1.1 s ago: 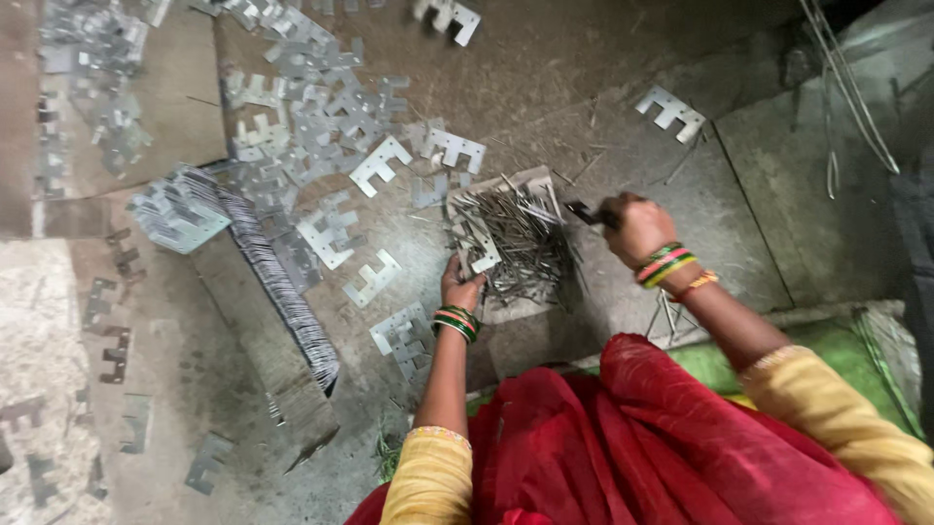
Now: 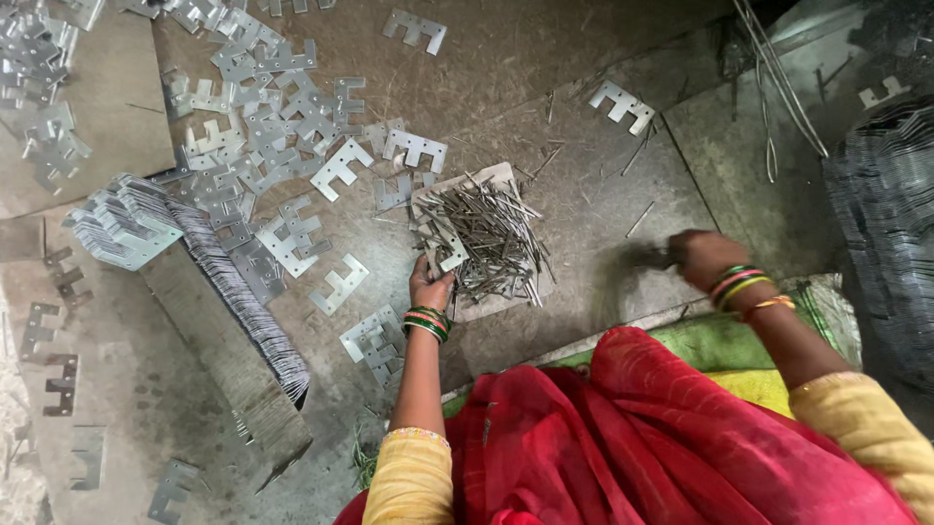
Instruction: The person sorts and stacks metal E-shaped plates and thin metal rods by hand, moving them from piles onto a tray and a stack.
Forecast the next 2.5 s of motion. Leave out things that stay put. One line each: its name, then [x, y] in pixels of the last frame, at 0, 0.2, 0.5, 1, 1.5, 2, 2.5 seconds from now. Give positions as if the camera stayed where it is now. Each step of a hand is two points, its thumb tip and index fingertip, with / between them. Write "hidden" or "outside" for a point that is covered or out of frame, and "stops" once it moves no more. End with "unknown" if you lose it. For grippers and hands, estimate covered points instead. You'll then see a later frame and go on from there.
tray heaped with thin metal rods: [479, 242] [476, 241] [479, 245] [482, 239] [448, 220] [275, 228] outside
dark E-shaped metal plate: [664, 257] [711, 249] [552, 220] [521, 217] [487, 183] [314, 198] hidden
left hand: [452, 273]/[438, 251] [452, 271]/[437, 251] [457, 273]/[440, 251] [459, 281]/[445, 259] [424, 278]/[408, 253] [169, 412]/[131, 395] [202, 411]/[159, 405]
right hand: [684, 265]/[681, 257] [703, 256]/[725, 242] [550, 237]/[564, 224] [577, 254]/[583, 227] [499, 284]/[489, 252] [361, 249]/[356, 250] outside

